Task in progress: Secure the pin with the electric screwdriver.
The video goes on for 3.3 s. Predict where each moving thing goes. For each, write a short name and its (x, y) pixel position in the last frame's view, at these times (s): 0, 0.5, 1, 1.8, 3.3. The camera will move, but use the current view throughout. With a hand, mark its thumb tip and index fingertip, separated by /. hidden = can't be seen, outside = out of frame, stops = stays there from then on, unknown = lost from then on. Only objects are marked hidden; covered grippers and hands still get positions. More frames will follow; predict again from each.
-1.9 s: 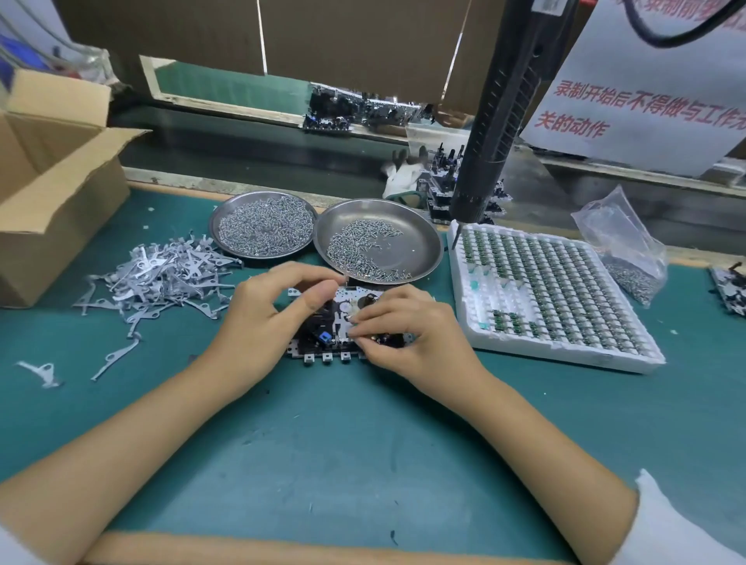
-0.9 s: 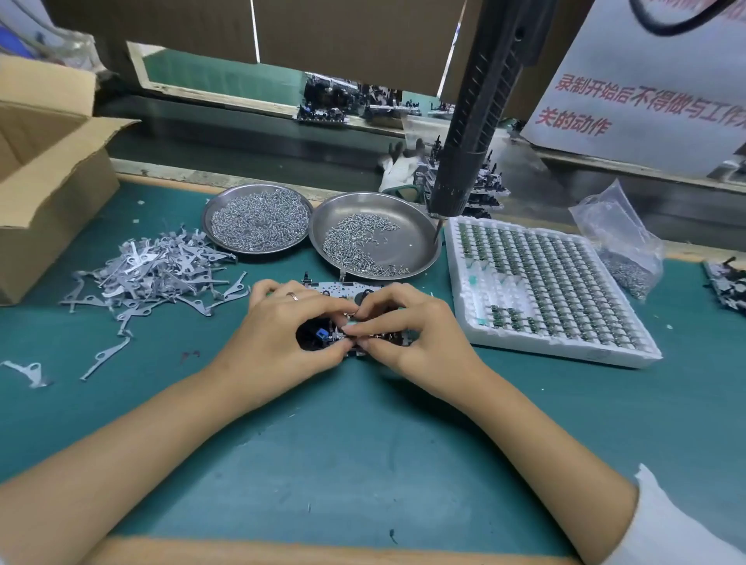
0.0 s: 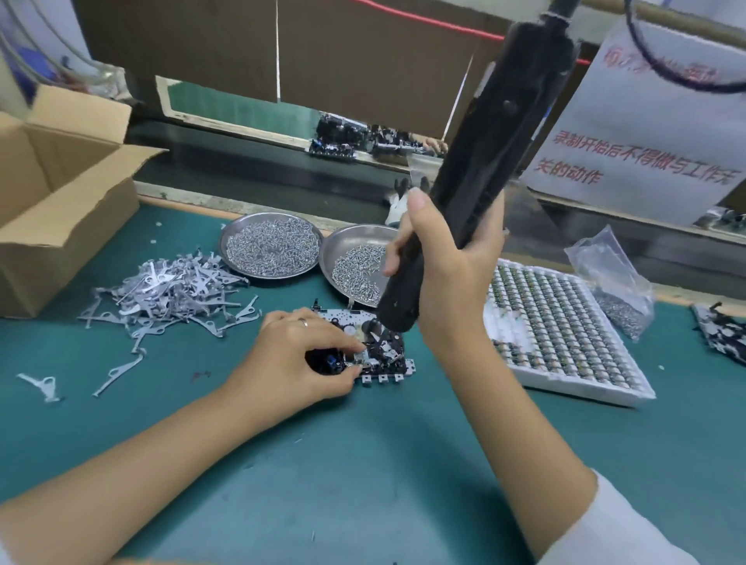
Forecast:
black electric screwdriver: (480, 169) (457, 192) (457, 194) (453, 196) (497, 131)
left hand: (362, 371)/(366, 350) (362, 372)/(363, 350) (361, 372)/(362, 351) (362, 371)/(362, 350) (359, 343)/(366, 328)
right hand: (410, 194)/(439, 200) (384, 221)/(412, 220) (384, 222)/(412, 222) (377, 229)/(405, 226) (452, 283)/(463, 259)

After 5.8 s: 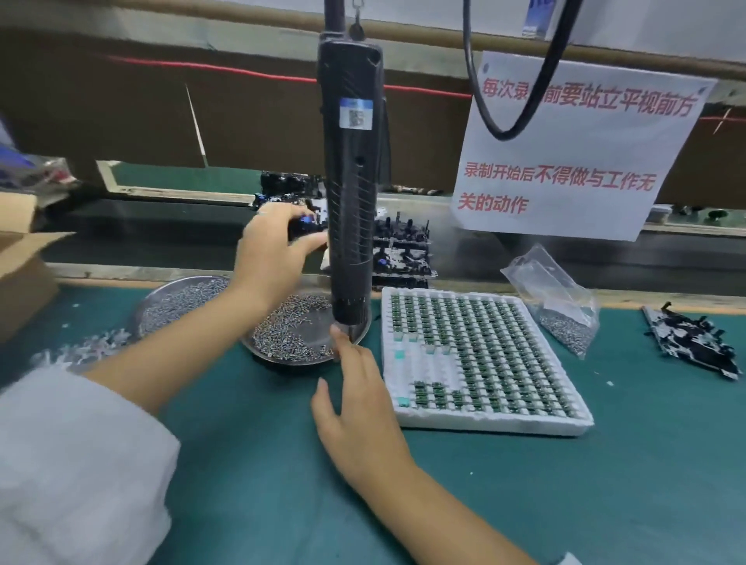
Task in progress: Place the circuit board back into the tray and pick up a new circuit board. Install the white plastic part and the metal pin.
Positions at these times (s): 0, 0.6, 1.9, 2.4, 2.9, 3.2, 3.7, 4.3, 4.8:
black and silver circuit board mechanism: (312, 225) (251, 431) (255, 425) stops
white plastic lever: outside outside (222, 419) (221, 432) (218, 449) (221, 449) (232, 440) hidden hidden
left hand: (314, 233)/(310, 223) (224, 482)/(225, 435) (235, 426)/(248, 407) (244, 433)/(241, 424) (245, 439)/(244, 424) (245, 439)/(247, 419) (245, 440)/(250, 418) (199, 319)/(202, 300) (190, 311)/(192, 313)
right hand: (317, 376)/(329, 318) (241, 472)/(246, 427) (269, 400)/(258, 387) (266, 420)/(256, 407) (268, 441)/(252, 427) (270, 438)/(255, 423) (286, 408)/(274, 400) (288, 402)/(277, 394) (287, 400)/(275, 395)

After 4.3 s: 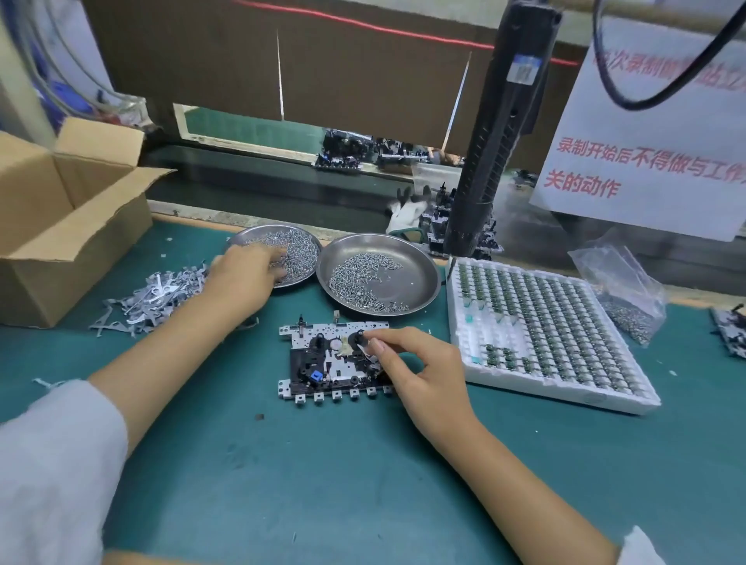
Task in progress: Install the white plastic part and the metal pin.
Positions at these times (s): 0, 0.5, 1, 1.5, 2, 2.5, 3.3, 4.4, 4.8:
left hand: (282, 263)/(283, 247) (276, 255)/(277, 257) (273, 253)/(274, 250) (272, 257)/(272, 254) (318, 270)/(321, 262) (355, 288)/(352, 273) (380, 298)/(373, 275) (374, 292)/(384, 280) (357, 275)/(360, 265)
right hand: (375, 344)/(364, 336) (374, 342)/(363, 337) (373, 343)/(360, 336) (372, 344)/(360, 334) (383, 297)/(377, 298) (383, 289)/(379, 277) (382, 299)/(380, 281) (484, 295)/(475, 286) (539, 328)/(504, 299)

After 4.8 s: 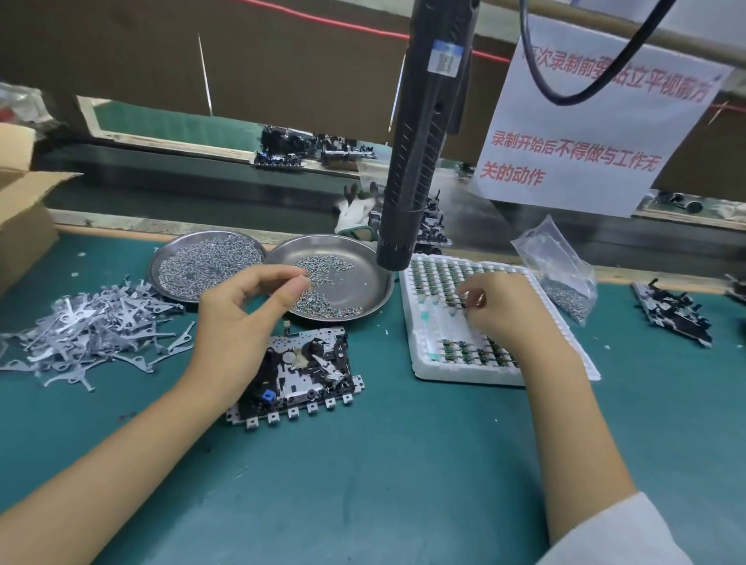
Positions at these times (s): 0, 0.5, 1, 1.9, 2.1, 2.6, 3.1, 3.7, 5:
small green and metal pin component: hidden (458, 303) (462, 295) (316, 319) (315, 318) (315, 320) (315, 318) (310, 323) (289, 388)
left hand: (305, 283)/(307, 272) (306, 303)/(307, 289) (312, 332)/(318, 315) (312, 330)/(313, 313) (312, 328)/(313, 312) (312, 330)/(314, 315) (311, 327)/(315, 311) (317, 332)/(312, 308) (296, 394)/(303, 359)
right hand: (491, 318)/(456, 293) (482, 301)/(450, 293) (478, 295)/(457, 295) (318, 328)/(314, 308) (317, 327)/(311, 305) (316, 326)/(311, 308) (320, 326)/(314, 309) (316, 331)/(309, 310) (306, 396)/(291, 386)

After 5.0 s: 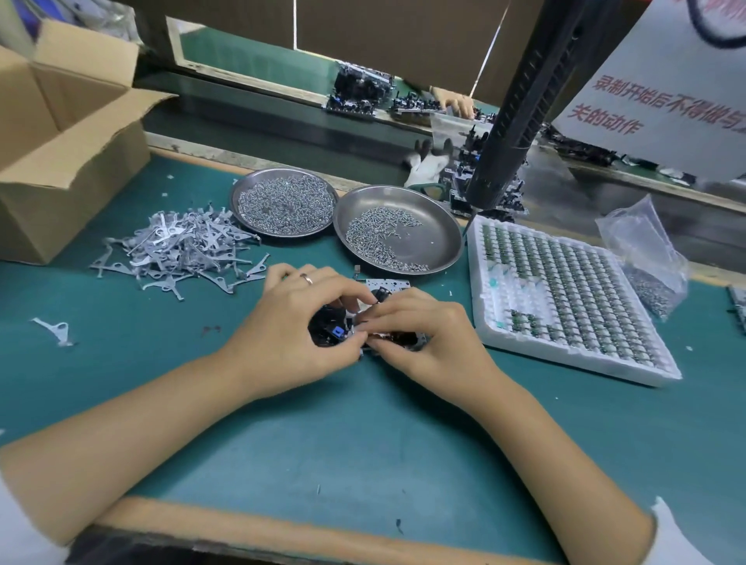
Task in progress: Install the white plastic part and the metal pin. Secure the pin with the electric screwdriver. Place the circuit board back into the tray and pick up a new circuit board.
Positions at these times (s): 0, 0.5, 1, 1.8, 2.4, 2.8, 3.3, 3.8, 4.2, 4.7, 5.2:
black electric screwdriver: (536, 76) (536, 76) (561, 67) (485, 140) (482, 142) (481, 147) (482, 149) (560, 58) stops
black and silver circuit board mechanism: (364, 320) (365, 319) (366, 314) (363, 317) (362, 318) (362, 317) (364, 317) (363, 319) (365, 327) (697, 447) outside
left hand: (369, 333)/(375, 303) (374, 341)/(378, 309) (377, 341)/(378, 325) (371, 346)/(374, 327) (370, 343)/(370, 327) (369, 343)/(369, 328) (369, 344)/(374, 324) (377, 308)/(375, 294) (309, 241)/(326, 240) (331, 258)/(351, 261) (354, 261)/(362, 251)
right hand: (370, 340)/(358, 328) (379, 334)/(364, 325) (504, 81)/(594, 21) (405, 170)/(429, 178) (401, 175)/(429, 180) (399, 181)/(426, 178) (410, 180)/(432, 185) (485, 218)/(521, 186) (314, 362)/(313, 336) (681, 516)/(669, 467) (435, 312)/(426, 283)

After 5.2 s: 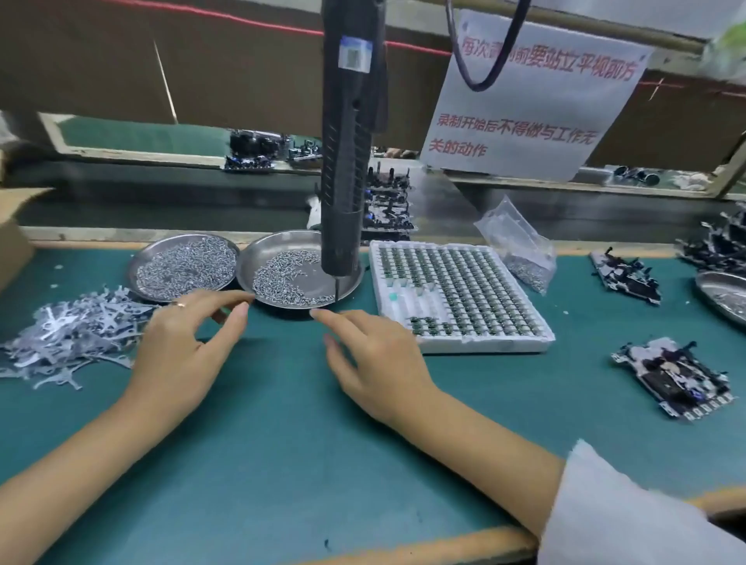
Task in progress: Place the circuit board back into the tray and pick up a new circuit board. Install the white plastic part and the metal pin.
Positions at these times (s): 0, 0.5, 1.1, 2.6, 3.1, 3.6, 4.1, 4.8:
black and silver circuit board mechanism: (382, 219) (390, 209) (323, 185) (264, 345) stops
white plastic lever: hidden hidden hidden (114, 326) (287, 338) (280, 335) (276, 354) (282, 347)
left hand: (250, 308)/(256, 297) (386, 220)/(378, 192) (296, 207)/(293, 185) (122, 334)/(113, 305) (259, 348)/(291, 338) (271, 337)/(274, 324) (269, 351)/(273, 333) (274, 354)/(276, 332)
right hand: (335, 337)/(323, 312) (321, 322)/(315, 281) (325, 314)/(315, 275) (291, 366)/(287, 345) (301, 335)/(283, 315) (298, 337)/(288, 328) (286, 363)/(275, 348) (298, 341)/(286, 335)

